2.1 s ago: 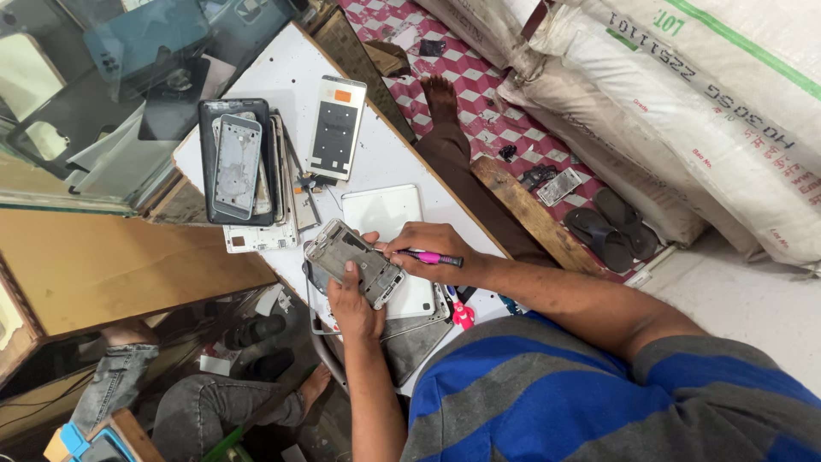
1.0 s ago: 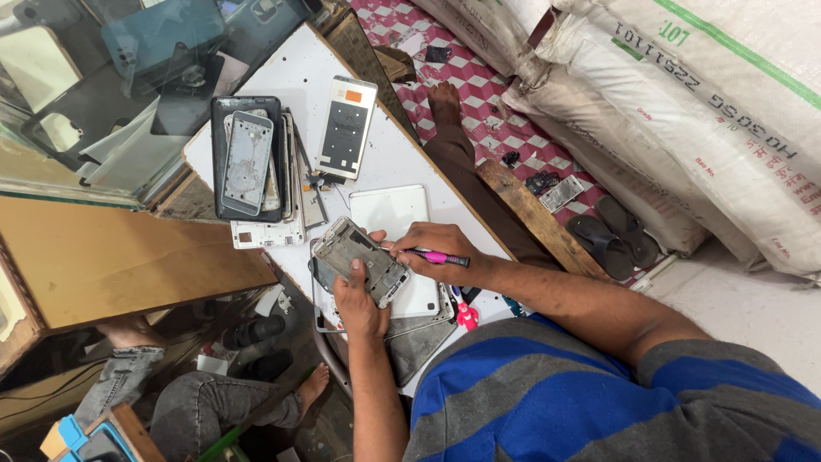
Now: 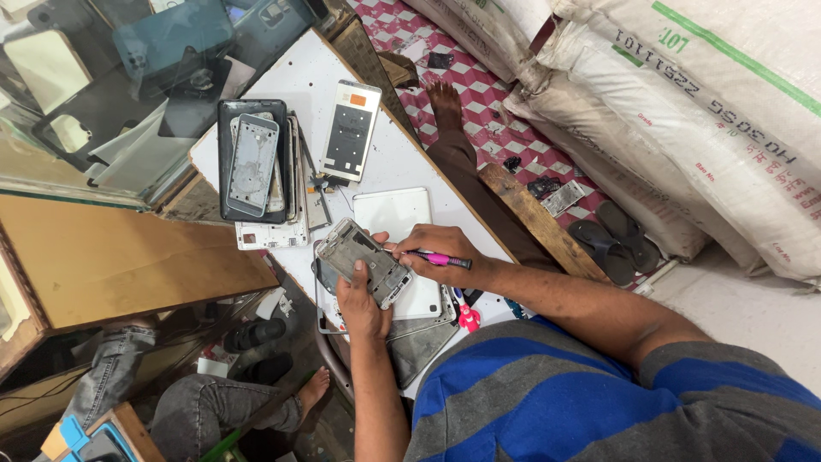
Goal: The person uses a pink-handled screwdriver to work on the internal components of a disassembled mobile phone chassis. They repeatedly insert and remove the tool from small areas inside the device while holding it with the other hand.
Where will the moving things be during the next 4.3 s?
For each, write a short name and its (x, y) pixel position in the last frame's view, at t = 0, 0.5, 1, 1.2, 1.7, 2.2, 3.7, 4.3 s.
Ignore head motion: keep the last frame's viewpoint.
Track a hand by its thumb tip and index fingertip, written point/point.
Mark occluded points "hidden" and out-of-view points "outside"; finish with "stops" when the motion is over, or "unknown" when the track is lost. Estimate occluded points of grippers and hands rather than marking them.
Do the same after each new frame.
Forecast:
pink-handled screwdriver: (432, 258) (433, 258) (433, 257) (433, 256) (427, 256) (425, 255) (419, 245) (424, 245)
left hand: (361, 260)/(364, 237) (360, 259)/(364, 237) (362, 259)/(366, 236) (362, 259)/(365, 236) (358, 253)/(373, 232) (355, 246)/(366, 220) (337, 254)/(381, 222) (361, 246)/(376, 221)
right hand: (406, 261)/(398, 253) (406, 261)/(397, 252) (407, 260)/(398, 251) (407, 259)/(398, 251) (403, 255)/(395, 244) (400, 257)/(391, 246) (398, 242)/(387, 232) (400, 244)/(394, 238)

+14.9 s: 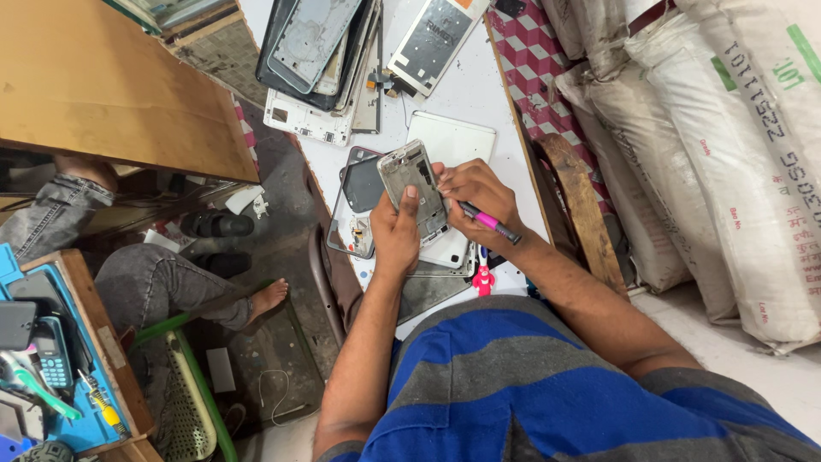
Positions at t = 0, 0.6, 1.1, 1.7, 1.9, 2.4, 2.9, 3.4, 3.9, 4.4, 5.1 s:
pink-handled screwdriver: (481, 216) (491, 210) (489, 216) (489, 216) (491, 213) (494, 207) (491, 212) (490, 214) (491, 212) (490, 218) (518, 185)
right hand: (446, 197)/(449, 194) (456, 194)/(457, 190) (451, 196)/(449, 194) (453, 193)/(454, 189) (450, 195)/(452, 192) (456, 195)/(454, 191) (450, 195)/(450, 191) (450, 197)/(450, 194) (450, 196)/(450, 192) (451, 198)/(449, 193) (476, 201)/(488, 173)

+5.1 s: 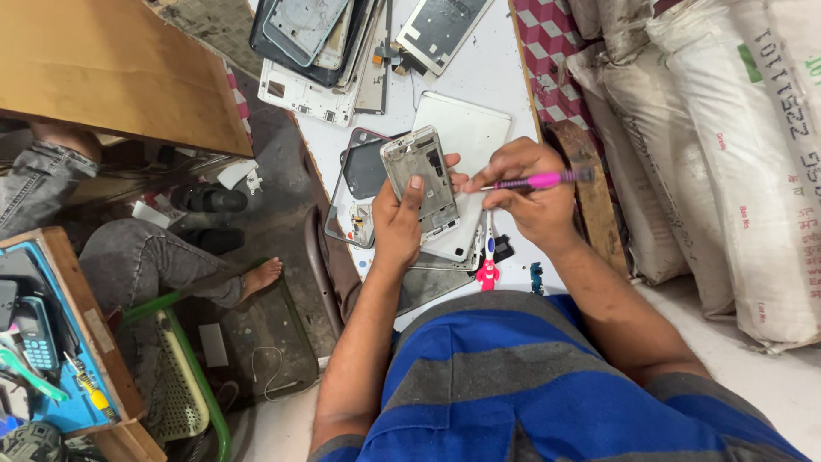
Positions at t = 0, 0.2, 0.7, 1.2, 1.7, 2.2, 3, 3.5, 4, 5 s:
pink-handled screwdriver: (532, 181) (521, 158) (502, 169) (500, 171) (496, 168) (507, 168) (509, 172) (499, 183) (508, 179) (501, 185)
right hand: (486, 196)/(501, 167) (492, 183)/(539, 105) (469, 186)/(536, 141) (468, 178)/(532, 149) (459, 178)/(520, 140) (476, 175)/(544, 140) (474, 180)/(542, 147) (465, 182)/(527, 168) (470, 180)/(535, 164) (464, 184)/(529, 179)

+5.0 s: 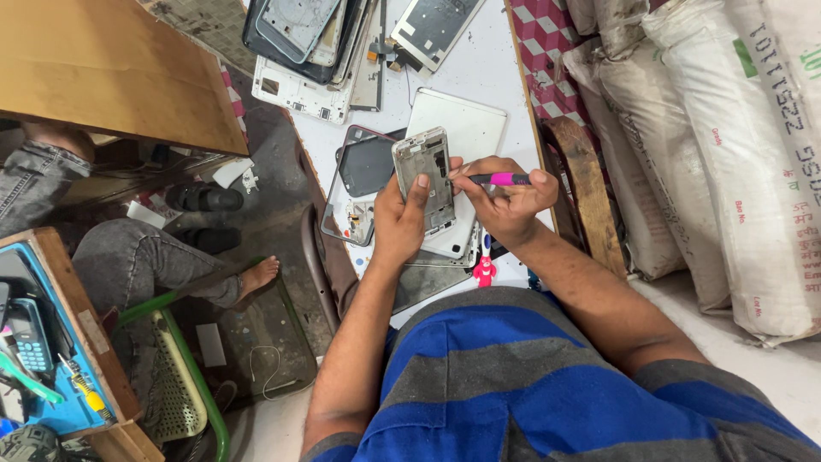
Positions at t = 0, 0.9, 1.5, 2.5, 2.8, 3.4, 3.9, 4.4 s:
pink-handled screwdriver: (495, 178) (490, 174) (501, 171) (497, 159) (513, 146) (498, 178) (505, 164) (504, 168)
right hand: (459, 178)/(523, 171) (456, 178)/(514, 164) (467, 172)/(533, 155) (463, 171)/(521, 130) (482, 161)/(551, 110) (467, 179)/(529, 157) (468, 177)/(539, 139) (468, 176)/(539, 142)

